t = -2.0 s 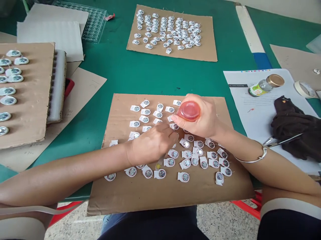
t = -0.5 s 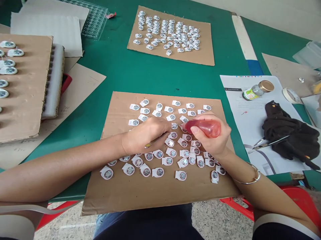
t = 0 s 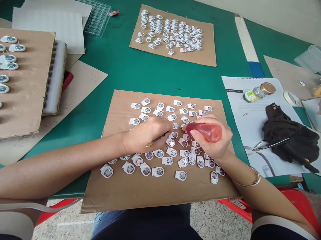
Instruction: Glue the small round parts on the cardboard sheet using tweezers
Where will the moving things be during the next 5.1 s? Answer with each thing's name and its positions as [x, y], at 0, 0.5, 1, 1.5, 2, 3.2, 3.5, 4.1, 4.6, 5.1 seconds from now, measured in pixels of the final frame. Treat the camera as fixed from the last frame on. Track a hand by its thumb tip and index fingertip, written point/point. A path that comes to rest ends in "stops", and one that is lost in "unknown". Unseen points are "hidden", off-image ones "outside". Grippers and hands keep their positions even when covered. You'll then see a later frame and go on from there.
red glue squeeze bottle: [204, 131] [204, 132] [204, 132] [203, 132] [201, 133] [246, 121] [268, 108] [284, 97] [259, 82] [229, 90]
thin metal tweezers: [158, 139] [158, 138] [159, 138] [158, 135] [157, 133] [158, 133] [154, 118] [164, 116] [156, 121] [159, 125]
left hand: [170, 133]/[169, 140] [170, 133]/[169, 140] [169, 133]/[170, 140] [169, 132]/[168, 139] [168, 132]/[169, 137] [168, 132]/[169, 137] [166, 119]/[168, 122] [171, 118]/[172, 121] [166, 120]/[171, 121] [165, 122]/[167, 127]
right hand: [190, 131]/[197, 124] [191, 132]/[198, 124] [191, 131]/[197, 124] [190, 132]/[197, 124] [188, 133]/[194, 125] [248, 117]/[230, 117] [279, 101]/[258, 104] [302, 84]/[264, 94] [272, 65]/[247, 79] [228, 80]/[218, 88]

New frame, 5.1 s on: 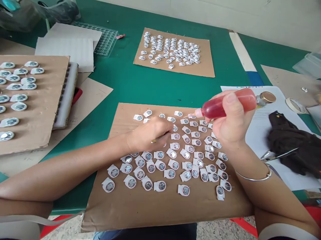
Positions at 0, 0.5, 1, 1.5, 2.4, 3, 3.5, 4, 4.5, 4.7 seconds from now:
red glue squeeze bottle: [227, 105] [194, 116] [193, 116] [193, 115] [195, 116] [197, 119] [197, 122] stops
thin metal tweezers: [161, 137] [163, 165] [163, 165] [163, 165] [160, 161] [158, 147] [158, 144] [158, 141] [159, 140] [157, 137]
left hand: [167, 134]/[169, 139] [169, 140]/[168, 147] [169, 140]/[168, 145] [169, 140]/[168, 146] [166, 139]/[166, 147] [164, 137]/[167, 142] [166, 137]/[170, 141] [168, 134]/[168, 141] [169, 134]/[169, 140] [167, 133]/[170, 138]
right hand: [225, 96]/[217, 102] [183, 114]/[188, 115] [181, 115]/[187, 115] [183, 113]/[188, 115] [184, 114]/[191, 115] [184, 119]/[192, 117] [183, 123]/[191, 119] [188, 119]/[194, 119] [186, 120]/[192, 120] [185, 122]/[191, 121]

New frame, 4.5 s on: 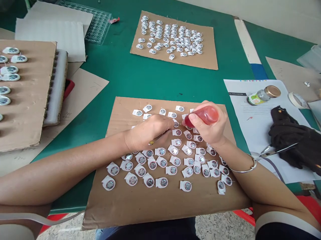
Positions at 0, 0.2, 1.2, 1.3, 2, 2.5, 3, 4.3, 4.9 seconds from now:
red glue squeeze bottle: [202, 117] [201, 119] [200, 120] [200, 120] [199, 120] [199, 120] [208, 113] [232, 110] [215, 113]
thin metal tweezers: [160, 137] [158, 134] [157, 130] [157, 130] [157, 128] [157, 128] [157, 124] [179, 143] [178, 160]
left hand: [171, 130]/[171, 137] [169, 130]/[172, 135] [167, 129]/[171, 132] [167, 129]/[171, 132] [167, 128]/[173, 131] [168, 128]/[173, 130] [168, 127]/[173, 128] [184, 135]/[187, 139] [183, 137]/[183, 144]
right hand: [189, 116]/[196, 115] [188, 118]/[195, 116] [187, 119]/[193, 116] [187, 119]/[193, 116] [186, 121]/[192, 116] [185, 121]/[191, 117] [198, 110]/[202, 110] [227, 106]/[221, 104] [203, 112]/[211, 115]

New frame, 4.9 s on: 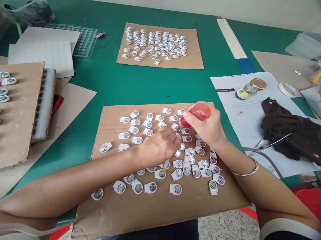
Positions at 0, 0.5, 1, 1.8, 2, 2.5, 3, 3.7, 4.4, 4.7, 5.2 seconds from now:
red glue squeeze bottle: [196, 114] [196, 114] [196, 113] [198, 112] [198, 113] [200, 115] [200, 117] [201, 117] [199, 119] stops
thin metal tweezers: [165, 165] [165, 164] [164, 165] [164, 163] [163, 161] [161, 152] [161, 148] [162, 145] [158, 136] stops
left hand: [169, 141]/[171, 147] [168, 140]/[170, 147] [169, 140]/[171, 147] [168, 140]/[170, 147] [168, 140]/[170, 147] [166, 139]/[168, 145] [169, 138]/[174, 142] [170, 137]/[174, 141] [169, 135]/[173, 138] stops

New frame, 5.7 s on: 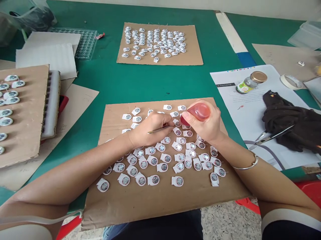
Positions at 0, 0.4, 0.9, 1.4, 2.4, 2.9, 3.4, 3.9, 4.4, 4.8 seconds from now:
red glue squeeze bottle: [196, 113] [205, 108] [236, 93] [209, 109] [208, 108] [214, 98] [212, 106] [209, 116] stops
thin metal tweezers: [160, 129] [160, 129] [144, 110] [158, 123] [159, 126] [145, 101] [143, 95] stops
cardboard sheet of round parts with white tray: [19, 113] [19, 113] [19, 113] [19, 113] [19, 113] [19, 113] [19, 113] outside outside hidden
smartphone in red case: [63, 104] [63, 104] [63, 104] [63, 104] [63, 104] [63, 104] [63, 104] [63, 104] [63, 104] [59, 109]
left hand: [171, 127]/[174, 131] [171, 127]/[174, 130] [165, 115]/[163, 115] [173, 127]/[174, 128] [173, 129]/[175, 130] [133, 94]/[137, 88] outside outside/[5, 152] outside outside
right hand: [183, 113]/[190, 113] [194, 105]/[200, 106] [233, 78]/[223, 87] [192, 106]/[195, 106] [194, 103]/[198, 103] [208, 98]/[215, 88] [203, 102]/[199, 93] [85, 123]/[81, 122] [69, 114]/[61, 112] [67, 114]/[60, 115]

